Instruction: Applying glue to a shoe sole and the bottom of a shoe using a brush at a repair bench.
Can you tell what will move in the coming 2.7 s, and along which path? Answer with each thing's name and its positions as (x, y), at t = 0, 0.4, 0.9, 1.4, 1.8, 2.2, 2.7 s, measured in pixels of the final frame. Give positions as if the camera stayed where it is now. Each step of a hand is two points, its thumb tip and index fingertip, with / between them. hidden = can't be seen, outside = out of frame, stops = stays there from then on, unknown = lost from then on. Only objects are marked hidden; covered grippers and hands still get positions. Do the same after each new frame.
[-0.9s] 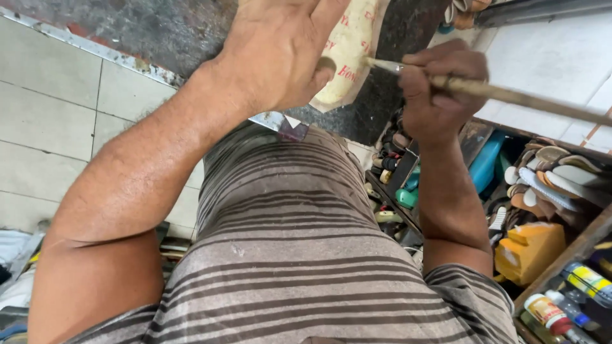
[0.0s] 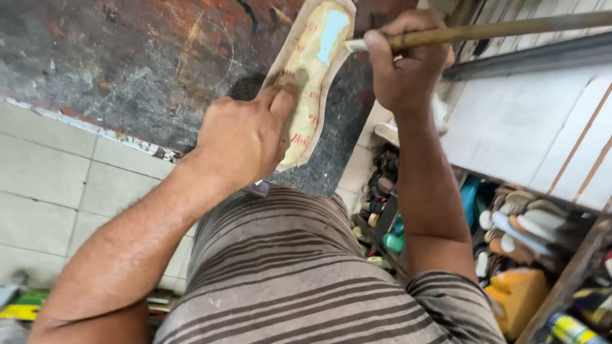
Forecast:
long wooden glue brush: (488, 31) (452, 27) outside outside outside stops
left hand: (285, 120)/(296, 75) (286, 128)/(297, 87) (269, 131)/(270, 104) (222, 136)/(217, 119) (215, 45)/outside outside unknown
right hand: (389, 13)/(400, 29) (307, 40)/(309, 37) (387, 31)/outside outside outside outside (353, 63)/(367, 39)

